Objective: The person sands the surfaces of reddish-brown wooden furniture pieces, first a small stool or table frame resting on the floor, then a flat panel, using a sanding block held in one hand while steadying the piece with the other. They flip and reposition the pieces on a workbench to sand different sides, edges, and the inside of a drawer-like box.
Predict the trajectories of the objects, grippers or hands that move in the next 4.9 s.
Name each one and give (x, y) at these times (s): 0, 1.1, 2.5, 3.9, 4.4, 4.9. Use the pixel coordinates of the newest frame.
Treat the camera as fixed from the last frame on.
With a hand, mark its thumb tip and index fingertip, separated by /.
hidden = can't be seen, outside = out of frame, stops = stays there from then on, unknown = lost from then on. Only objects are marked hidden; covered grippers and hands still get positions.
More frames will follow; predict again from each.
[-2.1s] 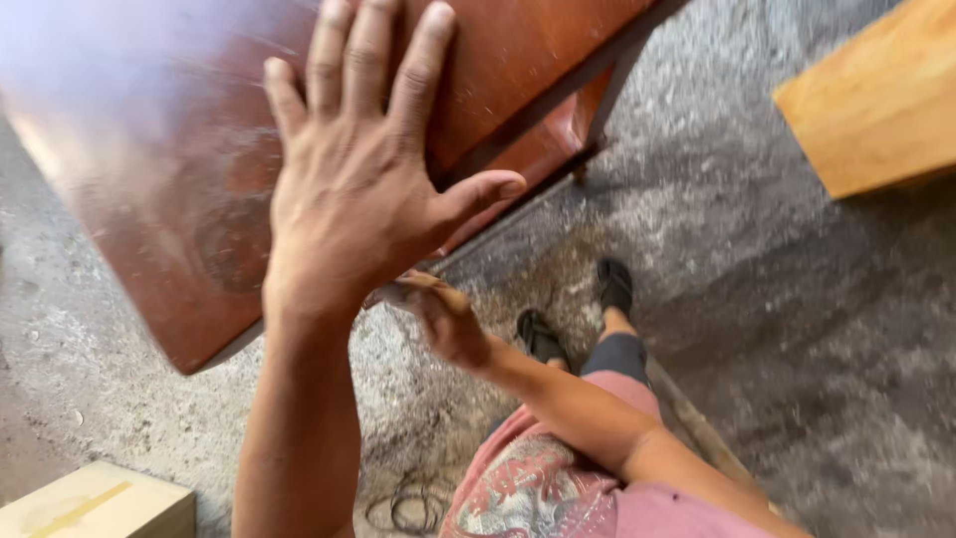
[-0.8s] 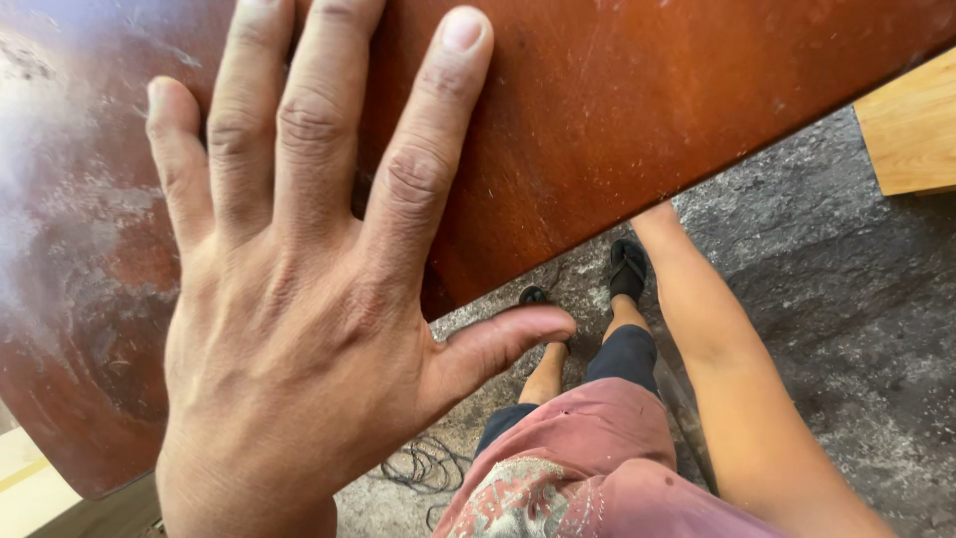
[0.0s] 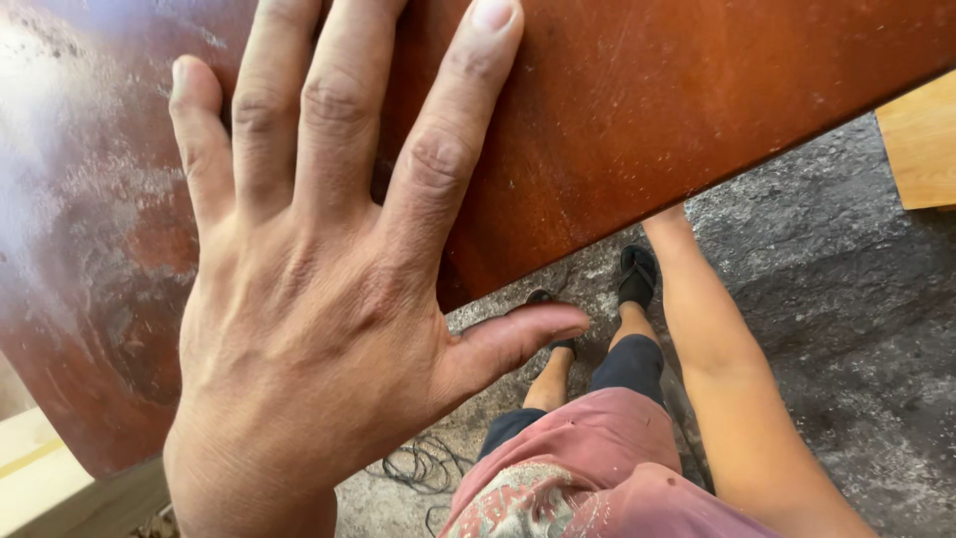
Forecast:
left hand: (581, 336)/(489, 25) (576, 283)/(481, 37) (332, 354)/(248, 271) outside (324, 18)/outside (322, 15)/outside
right hand: (630, 128)/(630, 108) (601, 156)/(597, 145) (488, 211)/(477, 197) (287, 188)/(276, 165) (373, 85)/(400, 56) (416, 38)/(453, 24)

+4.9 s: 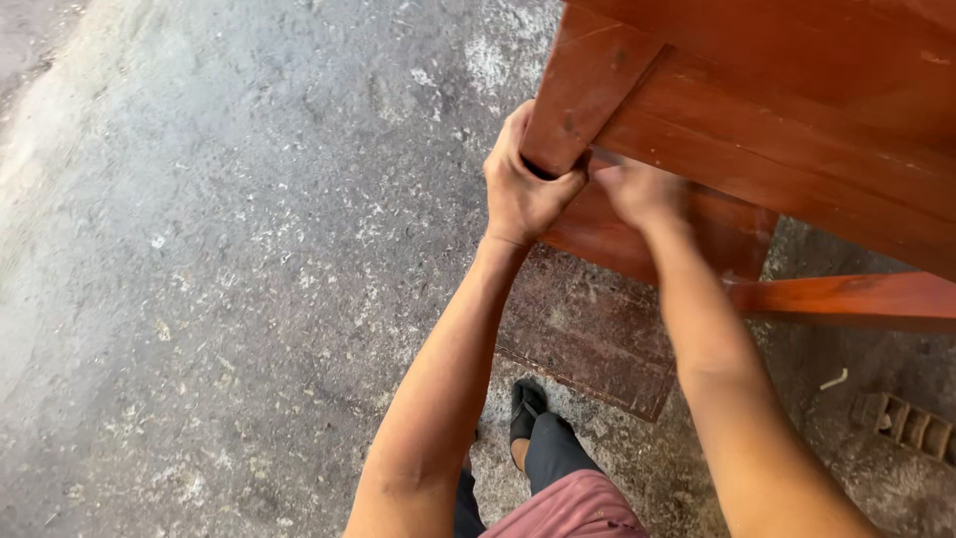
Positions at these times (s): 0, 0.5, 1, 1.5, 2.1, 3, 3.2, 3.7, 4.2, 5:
small folded piece of sandpaper: hidden hidden (582, 180) (519, 212) (835, 329) (770, 220) (737, 164) (829, 157) (295, 121) outside
left hand: (581, 158)/(540, 102) (571, 157)/(534, 110) (546, 157)/(539, 127) (507, 185)/(504, 159) (505, 350)/(500, 332) (339, 334)/(362, 301) (214, 321)/(250, 289) (289, 209)/(327, 190) (267, 96)/(295, 66) outside
right hand: (598, 151)/(613, 125) (608, 239)/(614, 222) (569, 180)/(551, 174) (714, 360)/(690, 361) (890, 347)/(851, 313) outside (727, 218)/(730, 190) (710, 208)/(716, 186) (328, 97)/(342, 108) outside

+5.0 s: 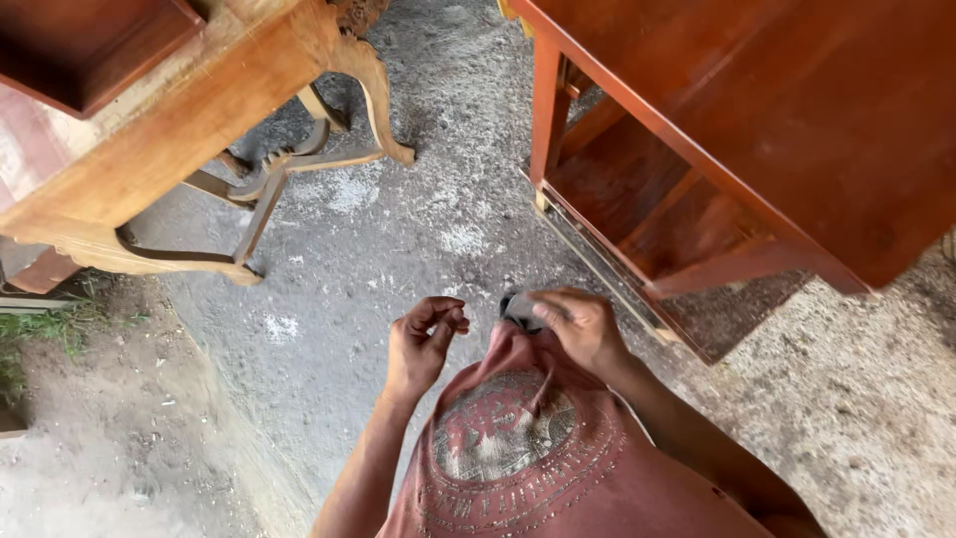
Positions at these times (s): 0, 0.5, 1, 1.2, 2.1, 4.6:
small folded piece of sandpaper: (523, 309) (650, 239) (506, 224) (417, 214) (579, 107) (600, 146)
left hand: (456, 313)/(460, 305) (478, 288)/(479, 279) (404, 250)/(397, 214) (432, 225)/(450, 180) (568, 114)/(587, 99) (611, 134)/(616, 142)
right hand: (540, 303)/(533, 292) (646, 232)/(655, 218) (467, 232)/(468, 230) (443, 222)/(438, 211) (554, 17)/outside outside

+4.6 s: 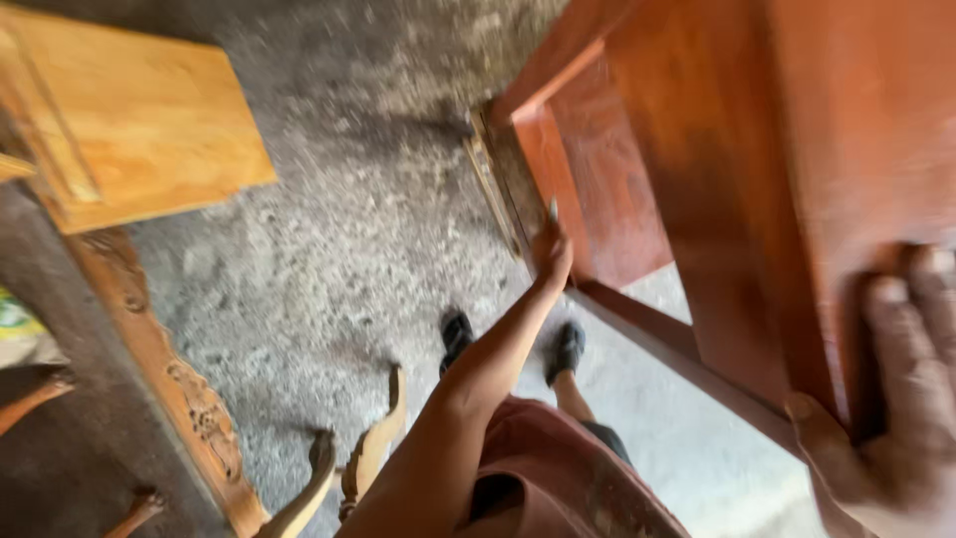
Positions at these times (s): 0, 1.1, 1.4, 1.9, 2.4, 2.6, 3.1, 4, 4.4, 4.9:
small folded piece of sandpaper: (553, 214) outside outside outside outside outside outside outside outside outside
left hand: (550, 199)/(547, 189) outside outside outside outside outside outside outside outside outside
right hand: (786, 377)/(865, 282) outside outside outside outside outside outside outside outside outside

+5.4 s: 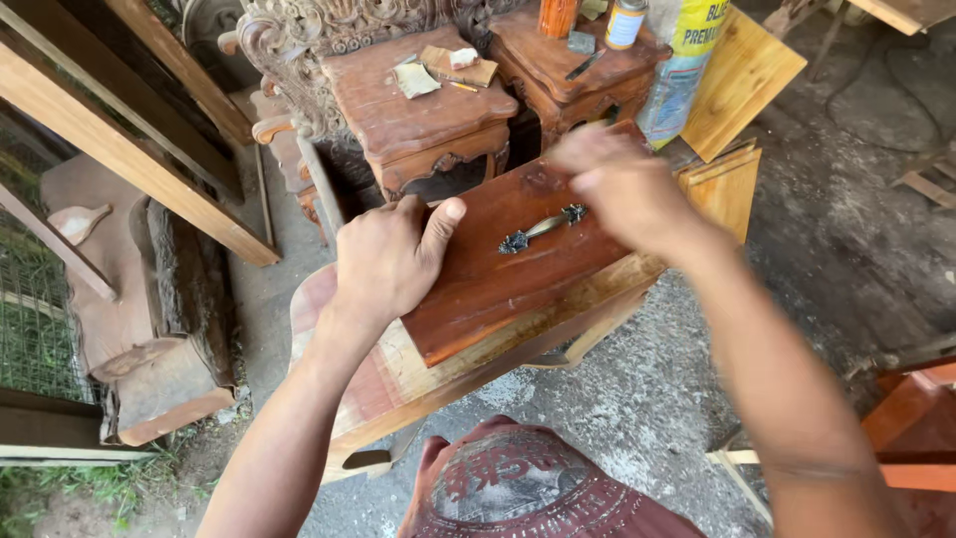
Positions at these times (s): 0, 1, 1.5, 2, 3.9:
small folded piece of sandpaper: (563, 154) (551, 267) (491, 283) (595, 335) (586, 238)
reddish-brown wooden drawer with metal handle: (530, 251) (494, 223) (486, 221) (478, 219) hidden
left hand: (460, 206)/(416, 235) (496, 182)/(481, 140) unknown
right hand: (590, 182)/(566, 165) (573, 274)/(565, 252) (477, 313)/(481, 324) (612, 333)/(599, 335) (580, 269)/(586, 242)

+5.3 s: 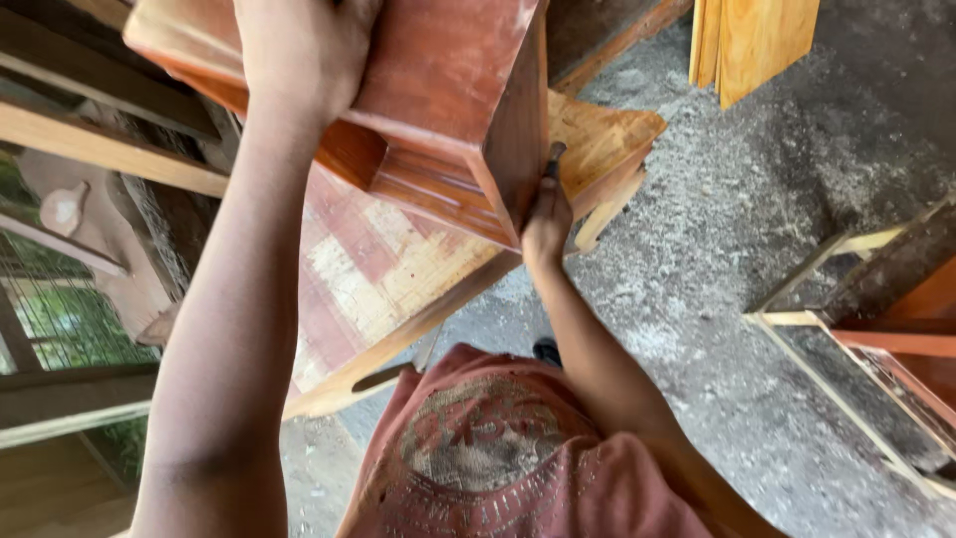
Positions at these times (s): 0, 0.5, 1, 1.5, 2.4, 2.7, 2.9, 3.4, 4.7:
small folded piece of sandpaper: (554, 160) (532, 206) (536, 244) outside (564, 30) (532, 5) (320, 100) (281, 153) (291, 129)
reddish-brown wooden drawer with metal handle: hidden hidden (408, 101) (390, 105) (425, 112) (397, 127) (394, 124) (395, 133) (375, 144)
right hand: (540, 196)/(532, 184) (533, 228)/(533, 207) (538, 220)/(535, 193) (562, 36)/outside (594, 74)/(579, 4) (545, 35)/outside (340, 154)/(320, 116) (336, 207)/(312, 185) (317, 147)/(309, 115)

